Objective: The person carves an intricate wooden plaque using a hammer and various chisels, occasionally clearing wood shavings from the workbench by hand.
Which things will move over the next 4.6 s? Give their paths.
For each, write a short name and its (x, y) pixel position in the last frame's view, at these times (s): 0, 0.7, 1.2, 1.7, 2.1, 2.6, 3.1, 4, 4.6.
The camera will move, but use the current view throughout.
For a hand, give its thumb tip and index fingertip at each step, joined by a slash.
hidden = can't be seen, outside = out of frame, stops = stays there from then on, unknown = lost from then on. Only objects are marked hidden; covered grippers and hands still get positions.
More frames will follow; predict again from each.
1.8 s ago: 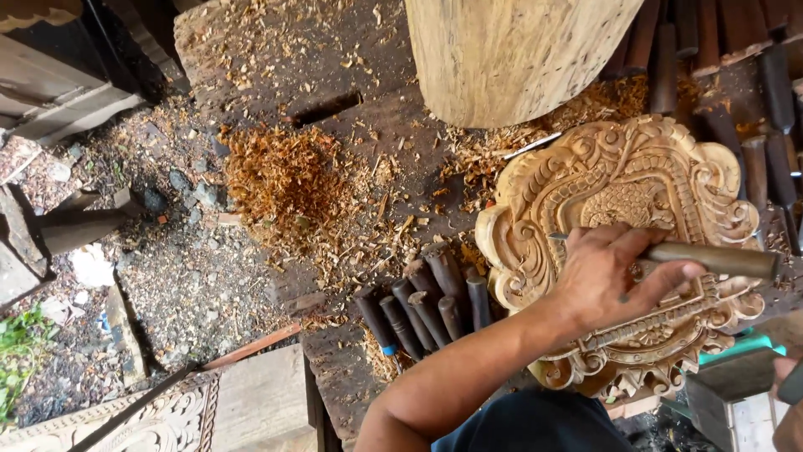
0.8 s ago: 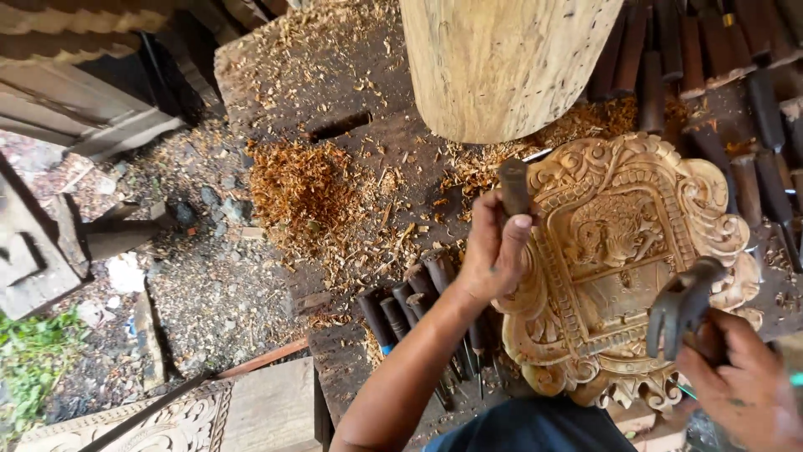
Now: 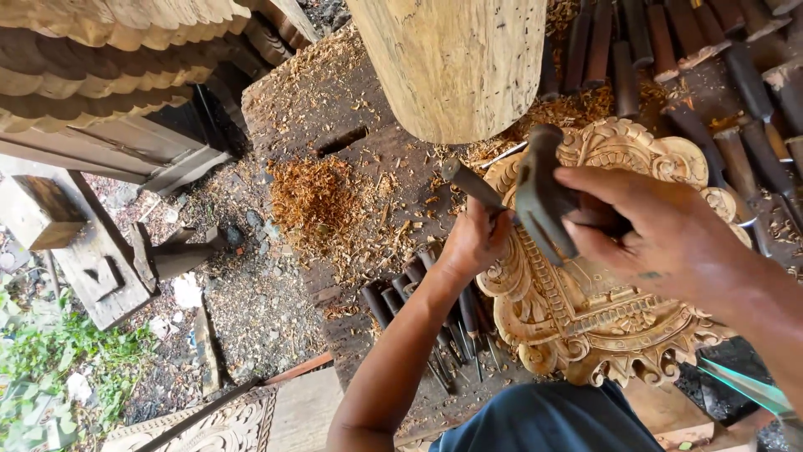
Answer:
chisel with olive-brown wooden handle: (484, 197) (493, 189) (493, 200) (494, 202) (491, 193) (494, 199) (522, 233) (577, 299) (571, 310)
claw hammer with brown wooden handle: (596, 213) (557, 151) (571, 165) (549, 174) (546, 160) (541, 172) (558, 192) (683, 260) (683, 260)
left hand: (504, 217)/(494, 195) (508, 218)/(501, 190) (509, 217)/(504, 201) (507, 221)/(503, 195) (508, 214)/(503, 194) (505, 219)/(501, 195) (506, 227)/(503, 207) (578, 322)/(612, 273) (577, 308)/(606, 283)
right hand: (579, 232)/(570, 176) (493, 180)/(440, 152) (507, 207)/(453, 176) (499, 224)/(430, 180) (489, 193)/(445, 169) (480, 218)/(422, 193) (490, 233)/(442, 224) (602, 344)/(591, 316) (585, 336)/(577, 311)

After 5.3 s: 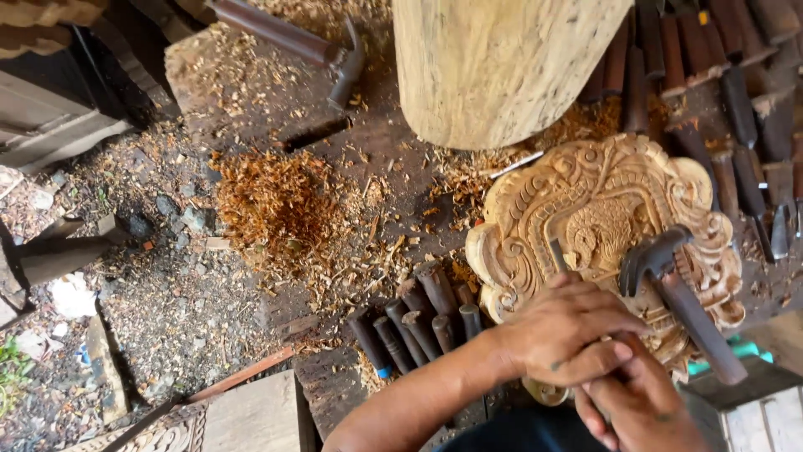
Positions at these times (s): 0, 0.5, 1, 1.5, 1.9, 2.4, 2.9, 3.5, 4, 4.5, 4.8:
chisel with olive-brown wooden handle: (592, 339) (581, 351) (592, 386) (527, 374) (629, 240) (597, 194) (583, 189) (589, 177) (583, 191) (579, 180) (602, 207)
left hand: (614, 347)/(632, 324) (595, 330)/(613, 324) (591, 400)/(595, 345) (532, 400)/(521, 364) (394, 299)/(380, 275) (288, 287)/(239, 297) (292, 284)/(237, 299) (294, 285)/(239, 298) (292, 284)/(236, 299) (293, 286)/(239, 298) (290, 284)/(232, 300)
right hand: (583, 372)/(579, 356) (582, 372)/(570, 337) (654, 366)/(615, 351) (659, 300)/(658, 270) (680, 223)/(632, 201) (640, 174)/(589, 158) (607, 185)/(570, 166) (614, 174)/(568, 155) (610, 184)/(570, 160) (612, 165)/(564, 155) (611, 204)/(582, 207)

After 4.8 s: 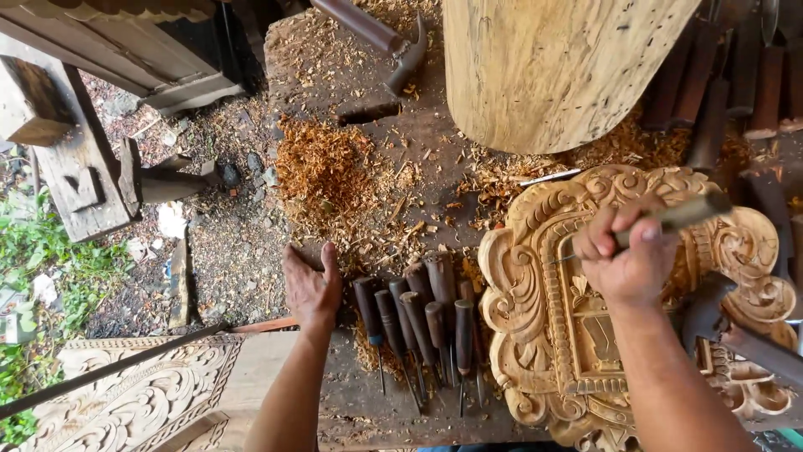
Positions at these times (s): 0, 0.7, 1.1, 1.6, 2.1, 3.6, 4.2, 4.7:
chisel with olive-brown wooden handle: (640, 230) (647, 284) (642, 291) (629, 207) (632, 206) (653, 238) (673, 274) (656, 297)
right hand: (648, 226)/(621, 227) (626, 285)/(618, 271) (629, 297)/(614, 280) (654, 194)/(628, 190) (616, 198)/(608, 198) (639, 225)/(635, 244) (653, 261)/(651, 272) (616, 288)/(626, 294)

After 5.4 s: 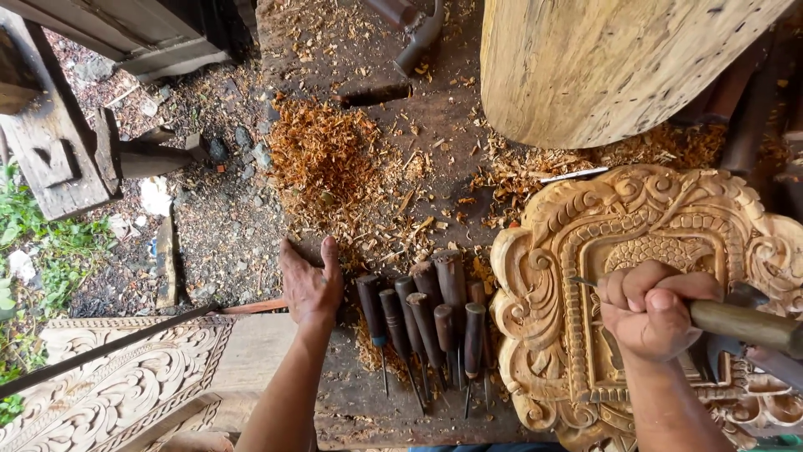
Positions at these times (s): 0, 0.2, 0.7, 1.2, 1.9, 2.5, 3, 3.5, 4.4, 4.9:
chisel with olive-brown wooden handle: (690, 313) (691, 305) (690, 226) (664, 223) (723, 359) outside outside (488, 427) (438, 403) (612, 434)
claw hammer with brown wooden handle: (772, 363) (772, 363) (772, 363) (772, 363) (772, 363) (772, 363) (772, 363) (710, 366) (718, 315) (743, 387)
left hand: (329, 239)/(278, 241) (329, 238)/(277, 240) (330, 239)/(280, 241) (329, 237)/(279, 241) (329, 226)/(285, 226) (324, 254)/(300, 234) outside (535, 433)/(532, 419) (469, 411)/(473, 406) (572, 448)/(594, 438)
right hand: (661, 295)/(665, 293) (663, 292)/(663, 295) (743, 228)/(677, 211) (693, 227)/(643, 212) (698, 395)/(680, 365) outside outside/(667, 445) (695, 372)/(707, 333) (706, 307)/(735, 299) (675, 426)/(649, 405)

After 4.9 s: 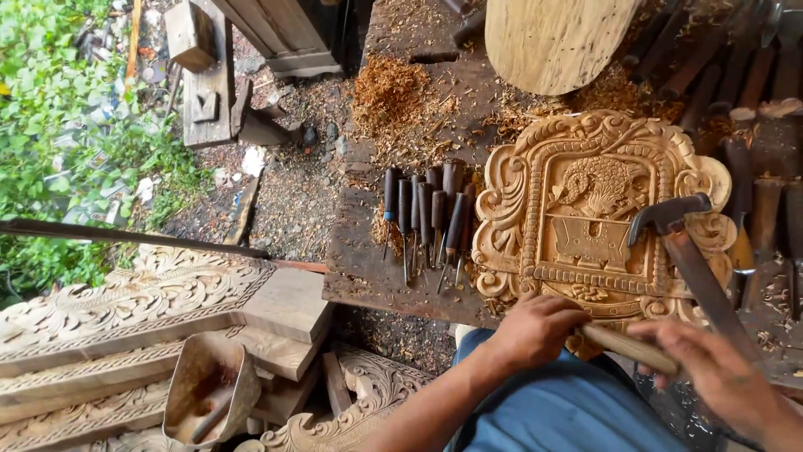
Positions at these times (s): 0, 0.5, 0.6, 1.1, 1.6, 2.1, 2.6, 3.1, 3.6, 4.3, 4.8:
chisel with olive-brown wooden handle: (605, 338) (602, 360) (604, 360) (613, 353) (619, 348) (618, 342) (622, 336) (556, 238) (537, 235) (515, 232) (520, 233)
left hand: (569, 333)/(588, 316) (605, 365)/(617, 333) (606, 365)/(609, 337) (612, 353)/(606, 334) (613, 358)/(613, 330) (617, 356)/(607, 328) (627, 345)/(619, 321) (548, 272)/(552, 262) (522, 260)/(527, 261) (536, 245)/(531, 223) (540, 246)/(527, 220)
right hand: (661, 343)/(641, 333) (622, 396)/(621, 367) (621, 396)/(620, 368) (635, 392)/(633, 368) (642, 382)/(639, 364) (646, 381)/(643, 361) (657, 363)/(651, 351) (552, 236)/(538, 202) (458, 241)/(450, 213) (420, 183)/(426, 175) (443, 181)/(470, 192)

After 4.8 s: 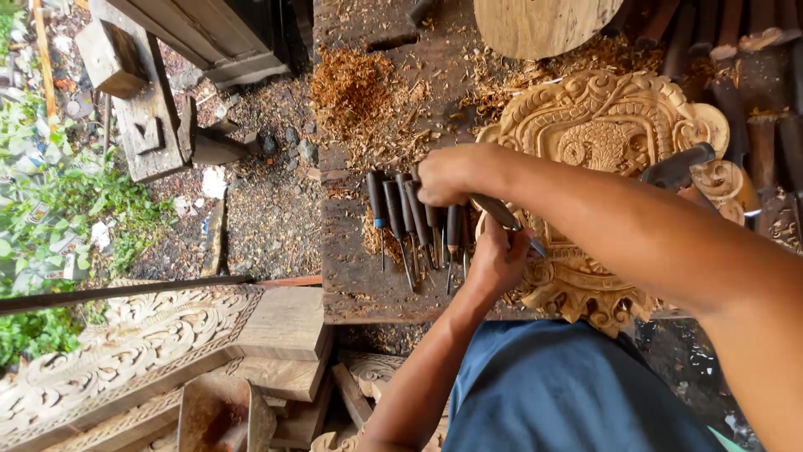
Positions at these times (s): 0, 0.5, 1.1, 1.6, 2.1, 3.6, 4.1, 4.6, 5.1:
chisel with olive-brown wooden handle: (504, 218) (509, 218) (506, 215) (513, 217) (505, 216) (592, 324) (610, 340) (612, 337) (613, 334)
left hand: (527, 230)/(509, 203) (528, 231)/(509, 205) (526, 228)/(507, 202) (530, 229)/(513, 202) (528, 234)/(512, 204) (569, 341)/(582, 317) (611, 357)/(630, 310) (615, 356)/(630, 307) (613, 354)/(624, 309)
right hand: (412, 178)/(443, 186) (425, 189)/(446, 196) (400, 169)/(429, 180) (432, 190)/(456, 193) (411, 174)/(440, 183) (641, 323)/(628, 312) (633, 378)/(626, 348) (630, 372)/(627, 342) (626, 369)/(629, 338)

